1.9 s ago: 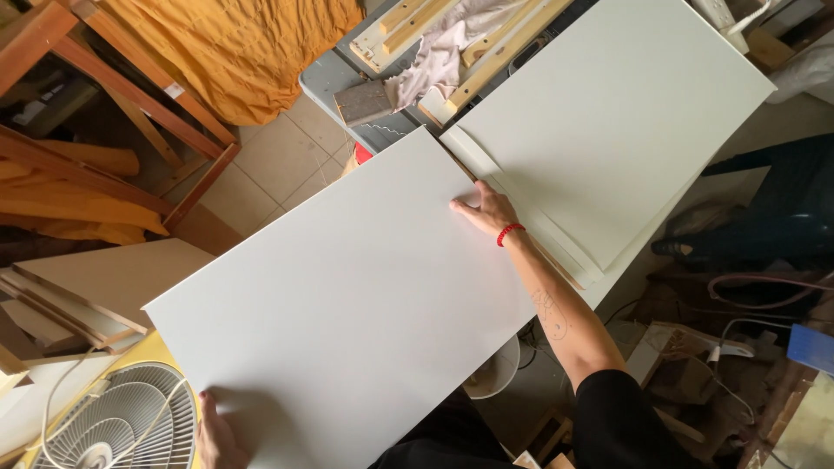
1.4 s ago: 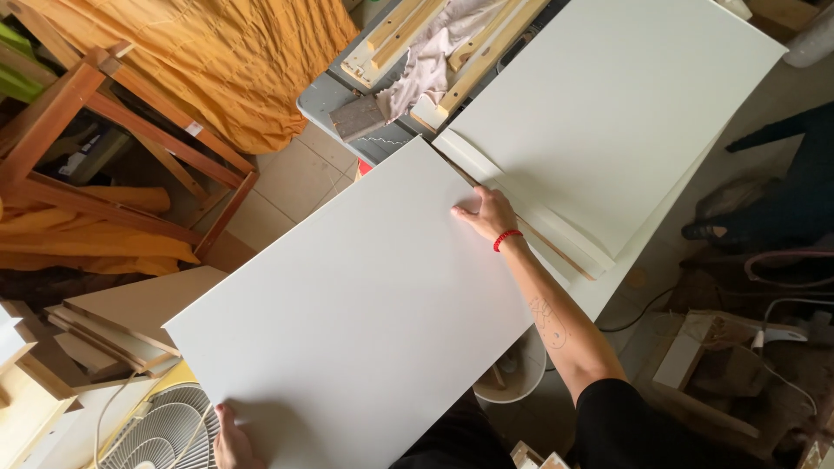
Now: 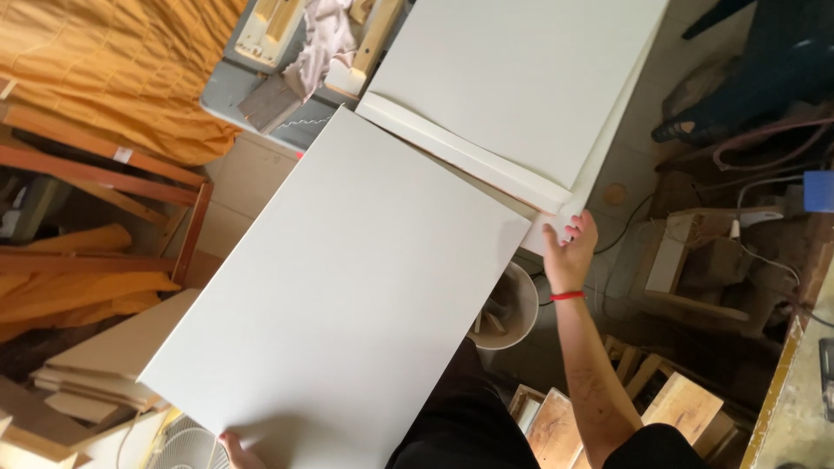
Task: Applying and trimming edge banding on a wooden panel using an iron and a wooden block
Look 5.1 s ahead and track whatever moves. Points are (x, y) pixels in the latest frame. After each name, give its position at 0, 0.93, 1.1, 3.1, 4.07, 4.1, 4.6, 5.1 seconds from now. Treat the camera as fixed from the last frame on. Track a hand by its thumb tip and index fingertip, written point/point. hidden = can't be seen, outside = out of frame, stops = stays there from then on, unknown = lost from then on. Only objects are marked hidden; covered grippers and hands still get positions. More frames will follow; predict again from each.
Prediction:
white laminated panel with banded edge: (521, 78) (513, 77) (519, 70) (458, 38) (517, 89) (517, 87) (518, 71) (515, 84)
left hand: (224, 428)/(242, 426) (236, 434)/(263, 429) (235, 431)/(258, 438) (265, 428)/(289, 428) (270, 395)/(299, 406) (270, 395)/(301, 407) unknown
right hand: (549, 224)/(584, 214) (530, 197)/(554, 200) (528, 196)/(551, 198) (345, 102)/(350, 101) (393, 198)/(400, 195) (393, 200)/(400, 195) (377, 188)/(377, 181) (387, 179)/(386, 189)

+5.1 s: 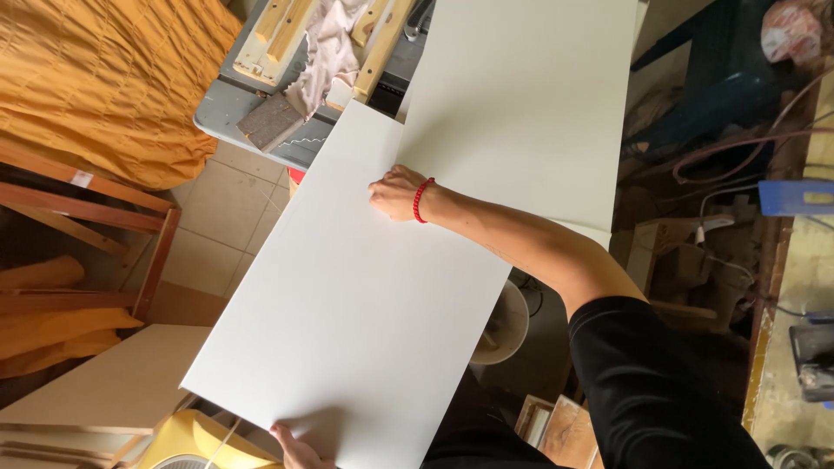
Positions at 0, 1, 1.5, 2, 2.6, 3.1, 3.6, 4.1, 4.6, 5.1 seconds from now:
white laminated panel: (349, 300) (375, 296) (389, 302) (397, 297) (397, 295) (416, 268) (422, 285) stops
white laminated panel with banded edge: (519, 104) (533, 109) (533, 109) (533, 109) (533, 109) (533, 109) (533, 109) (552, 76) (548, 77) (533, 94)
left hand: (269, 426)/(296, 445) (299, 429)/(331, 415) (280, 429)/(302, 419) (291, 424)/(309, 419) (298, 404)/(314, 416) (316, 386)/(330, 386) (379, 310)/(385, 298) (444, 179)/(426, 163) (421, 180)/(411, 157) (404, 204)/(396, 178)
right hand: (400, 196)/(400, 206) (449, 405)/(443, 404) (487, 402)/(477, 408) (496, 406)/(489, 403) (484, 406)/(470, 418) (503, 374)/(499, 382) (628, 259)/(637, 254) (628, 212)/(630, 217) (615, 222)/(614, 226) (595, 256)/(602, 254)

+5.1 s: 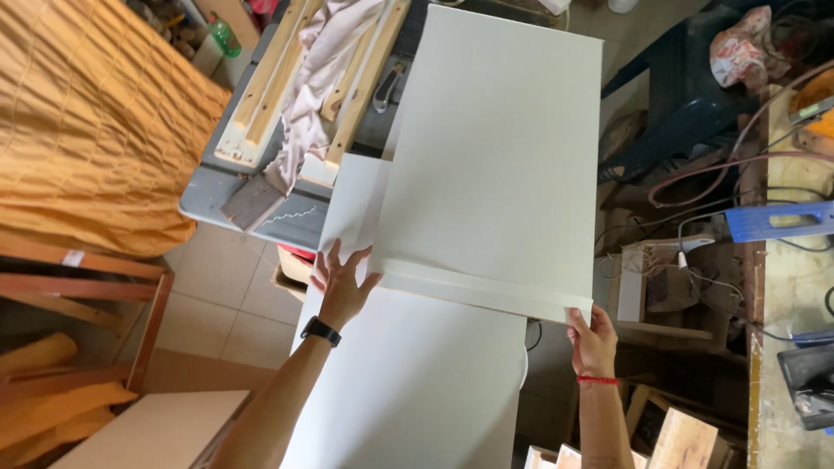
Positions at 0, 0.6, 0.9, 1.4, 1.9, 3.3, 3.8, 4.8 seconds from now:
white laminated panel: (407, 365) (407, 365) (410, 363) (407, 376) (403, 373) (388, 396) (386, 393) (383, 391)
white laminated panel with banded edge: (493, 159) (489, 158) (488, 157) (496, 165) (494, 159) (469, 188) (464, 187) (456, 194)
left hand: (378, 278)/(369, 252) (375, 271)/(368, 245) (377, 271)/(369, 242) (372, 269)/(366, 243) (370, 281)/(363, 255) (345, 324)/(340, 294) (338, 328)/(331, 296) (315, 324)/(315, 297)
right hand: (573, 306)/(580, 302) (583, 293)/(579, 301) (576, 247)/(576, 273) (568, 255)/(560, 284) (570, 262)/(563, 289) (557, 300)/(559, 330) (545, 305)/(545, 335) (522, 314)/(524, 346)

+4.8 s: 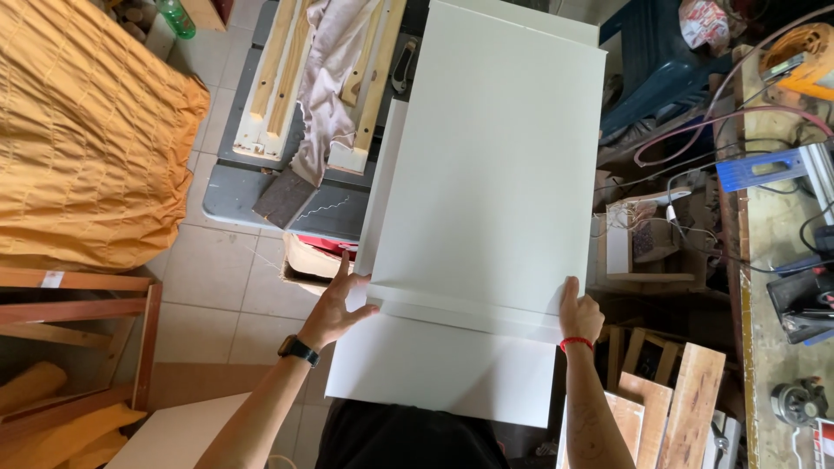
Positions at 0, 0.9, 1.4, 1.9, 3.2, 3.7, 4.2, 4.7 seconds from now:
white laminated panel: (443, 365) (446, 339) (448, 337) (453, 329) hidden hidden hidden (376, 195)
white laminated panel with banded edge: (493, 169) (496, 152) (495, 152) (494, 148) (505, 168) (509, 153) (501, 150) (495, 141)
white edge banding strip: (467, 310) (467, 310) (467, 310) (467, 310) (467, 310) (467, 310) (467, 310) (472, 293)
left hand: (378, 310)/(372, 285) (380, 286)/(374, 260) (380, 283)/(374, 259) (380, 289)/(374, 261) (377, 280)/(377, 275) (373, 262)/(362, 259) (376, 243)/(359, 227) (408, 292)/(415, 273)
right hand: (567, 277)/(565, 306) (568, 259)/(569, 287) (569, 260)/(567, 287) (566, 262)/(565, 285) (572, 289)/(560, 311) (575, 278)/(583, 295) (575, 285)/(582, 280) (538, 292)/(581, 278)

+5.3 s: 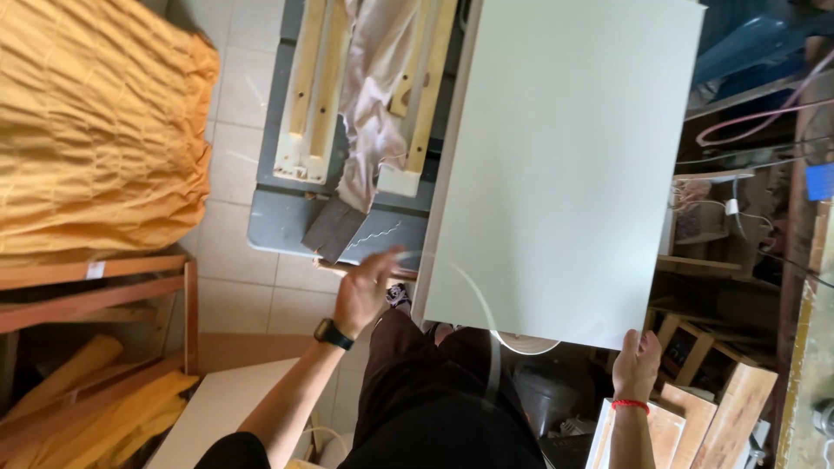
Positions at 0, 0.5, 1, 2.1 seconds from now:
white laminated panel with banded edge: (558, 169) (559, 165) (564, 157) (575, 184)
white edge banding strip: (480, 297) (379, 159) (532, 170) (376, 102)
left hand: (370, 265)/(396, 253) (404, 254)/(417, 248) (460, 204)/(454, 204) (456, 181)/(452, 193)
right hand: (637, 332)/(636, 352) (612, 344)/(627, 353) (623, 328)/(631, 327) (650, 244)/(646, 277)

